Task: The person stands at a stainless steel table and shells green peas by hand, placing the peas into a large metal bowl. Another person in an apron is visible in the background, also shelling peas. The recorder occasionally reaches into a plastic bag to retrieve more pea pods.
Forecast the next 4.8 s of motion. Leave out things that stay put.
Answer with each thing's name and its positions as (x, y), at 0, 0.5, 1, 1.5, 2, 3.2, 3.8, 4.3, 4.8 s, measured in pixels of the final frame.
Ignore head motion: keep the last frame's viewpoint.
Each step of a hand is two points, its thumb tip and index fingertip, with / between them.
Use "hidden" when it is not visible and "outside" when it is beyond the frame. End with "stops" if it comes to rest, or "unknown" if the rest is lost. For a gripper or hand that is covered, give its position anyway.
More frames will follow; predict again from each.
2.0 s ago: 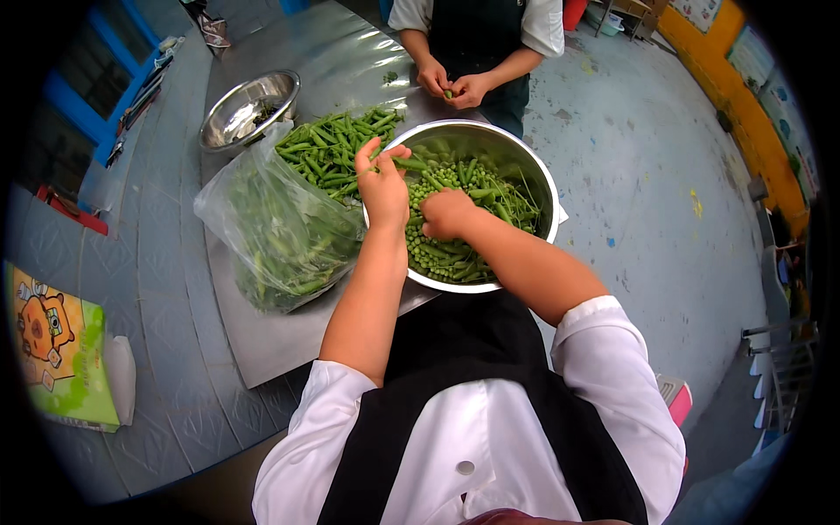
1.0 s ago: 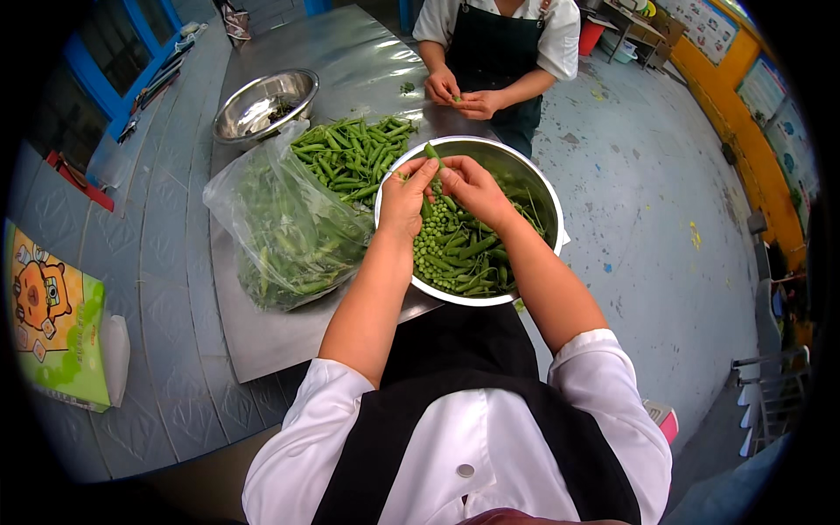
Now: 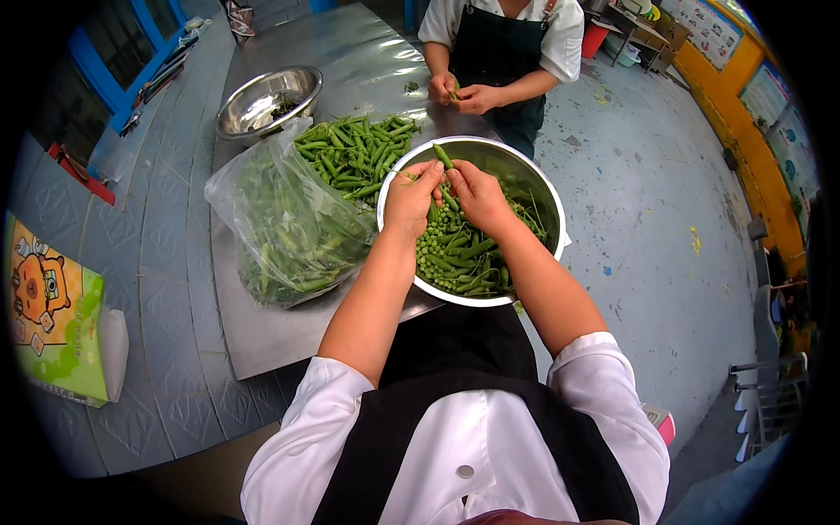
green pea pod: (442, 157) (444, 173) (446, 171) (450, 174) (443, 167) (444, 173) (403, 177) hidden hidden
green pea pod: hidden hidden hidden hidden hidden hidden (418, 198) (446, 174) (447, 167)
left hand: (437, 160)/(440, 168) (435, 160)/(441, 167) (442, 165)/(444, 167) (449, 179)/(452, 172) (441, 172)/(443, 166) (429, 165)/(428, 158) (394, 161)/(397, 152) (437, 157)/(434, 167) (446, 164)/(442, 178)
right hand: (450, 174)/(449, 167) (456, 167)/(450, 183) (455, 165)/(456, 177) (464, 161)/(467, 177) (453, 162)/(456, 179) (460, 188)/(446, 176) (430, 236)/(420, 227) (443, 180)/(444, 165) (452, 160)/(446, 186)

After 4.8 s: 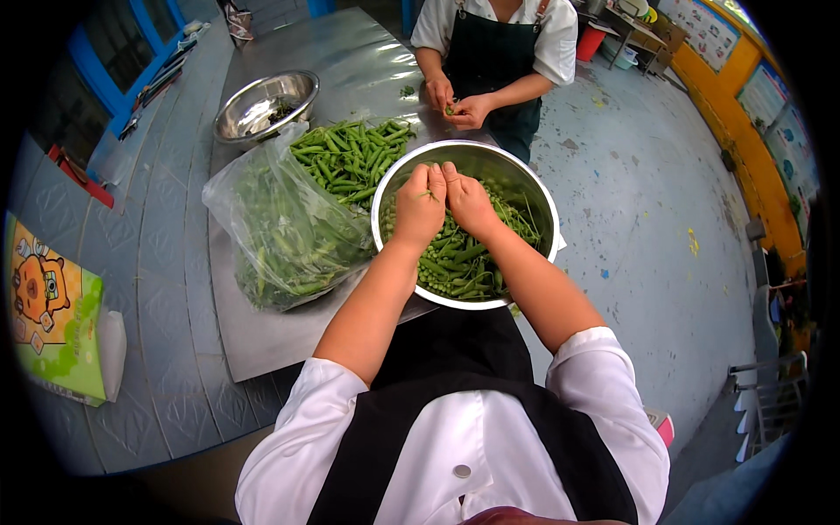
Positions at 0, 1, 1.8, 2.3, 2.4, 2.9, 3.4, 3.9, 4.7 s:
green pea pod: (441, 171) (445, 174) (436, 168) (437, 174) (437, 174) (438, 175) (442, 183) (414, 169) hidden
left hand: (439, 168)/(436, 182) (446, 178)/(442, 174) (436, 172)/(437, 170) (427, 165)/(430, 172) (427, 166)/(430, 173) (429, 167)/(432, 174) (433, 168)/(434, 171) (403, 160)/(410, 161) (424, 165)/(427, 171)
right hand: (446, 164)/(440, 190) (452, 167)/(457, 178) (452, 170)/(449, 178) (448, 174)/(443, 187) (450, 173)/(444, 187) (436, 182)/(442, 184) (450, 175)/(441, 178) (453, 167)/(450, 166) (440, 185)/(445, 165)

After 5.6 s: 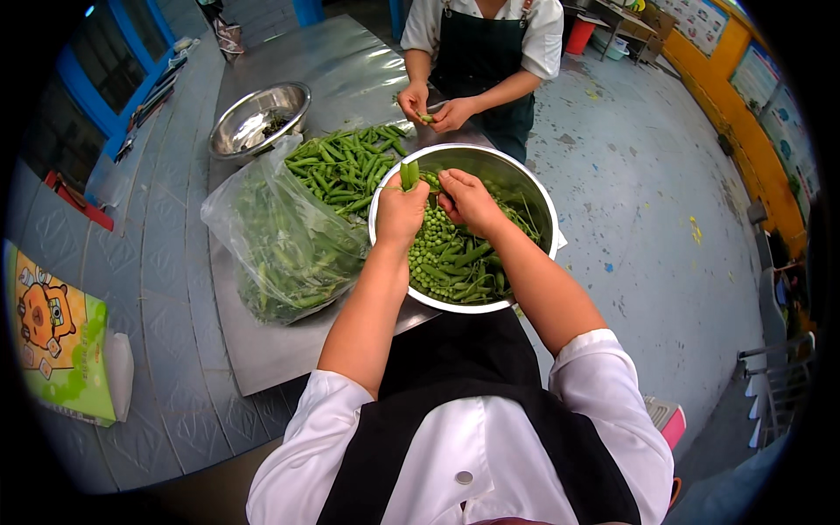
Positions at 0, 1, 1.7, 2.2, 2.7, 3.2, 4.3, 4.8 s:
bunch of empty pea shells: (409, 176) (404, 179) (410, 181) (412, 183) (399, 177) (400, 178) (410, 179) (391, 177)
right hand: (441, 172)/(439, 189) (438, 180)/(435, 189) (432, 181)/(432, 195) (438, 199)/(433, 192) (432, 200)/(421, 181) (433, 195)/(433, 164) (439, 185)/(437, 193) (464, 193)/(460, 187)

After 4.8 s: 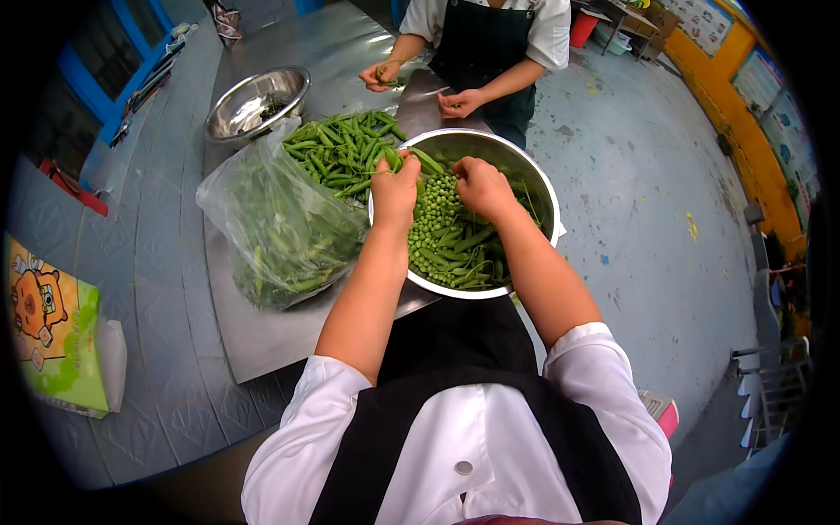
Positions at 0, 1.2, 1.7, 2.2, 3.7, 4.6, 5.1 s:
bunch of empty pea shells: (391, 160) (396, 165) (403, 166) (402, 164) (415, 170) (603, 169) hidden
right hand: (463, 178)/(460, 173) (440, 172)/(442, 161) (435, 173)/(432, 181) (441, 167)/(438, 181) (442, 174)/(437, 154) (591, 171)/(609, 164) (569, 166)/(568, 155)

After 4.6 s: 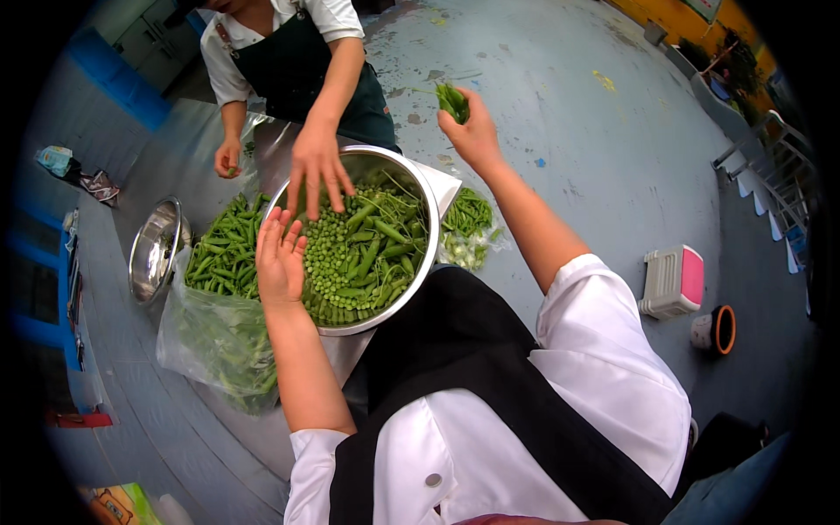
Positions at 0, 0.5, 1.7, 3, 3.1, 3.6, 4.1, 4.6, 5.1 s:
green pea pod: hidden hidden (295, 218) (307, 218) (309, 220) (300, 218) (293, 245) (295, 249) (297, 253)
left hand: (269, 224)/(276, 209) (276, 226)/(276, 216) (306, 221)/(306, 225) (296, 219)/(302, 213) (298, 218)/(306, 216) (284, 221)/(289, 220) (270, 227)/(270, 225) (297, 217)/(295, 215) (273, 225)/(279, 219)
right hand: (440, 114)/(456, 92) (412, 127)/(406, 117) (316, 229)/(296, 207) (307, 206)/(314, 215) (302, 223)/(317, 222) (319, 225)/(306, 219) (346, 244)/(347, 237) (307, 211)/(302, 208) (362, 267)/(358, 252)

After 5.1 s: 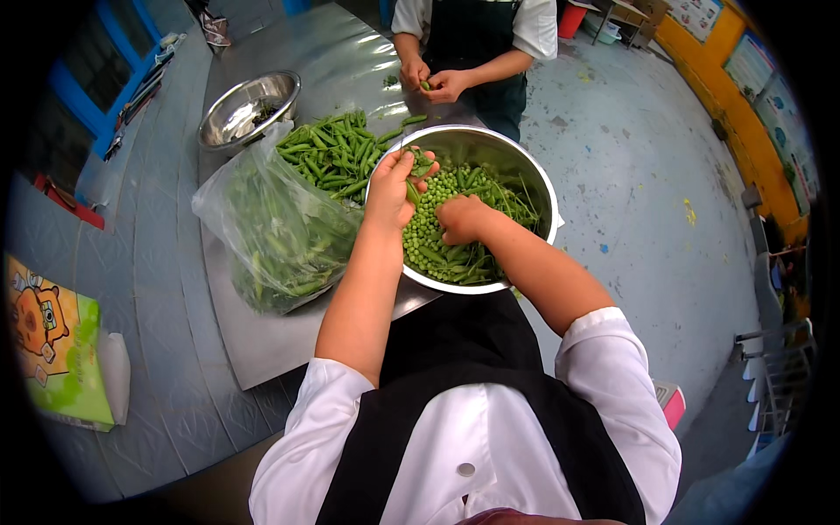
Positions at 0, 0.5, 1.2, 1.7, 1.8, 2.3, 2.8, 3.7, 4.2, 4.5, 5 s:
green pea pod: hidden (436, 153) (431, 155) (433, 159) (435, 159) (436, 165) (436, 164) (444, 170) (468, 150) (465, 152) (442, 162)
left hand: (409, 153)/(416, 152) (404, 151)/(414, 149) (420, 152)/(424, 158) (422, 162)/(421, 160) (423, 163)/(422, 157) (426, 151)/(426, 157) (433, 165)/(433, 164) (412, 147)/(435, 148) (427, 159)/(433, 156) (424, 158)/(430, 158) (399, 140)/(426, 143)
right hand: (448, 239)/(451, 225) (451, 157)/(441, 152) (443, 172)/(439, 149) (449, 163)/(439, 167) (457, 157)/(444, 168) (452, 175)/(441, 174) (436, 176)/(439, 184) (430, 178)/(431, 173) (451, 157)/(449, 161) (445, 160)/(443, 157) (432, 168)/(436, 165)

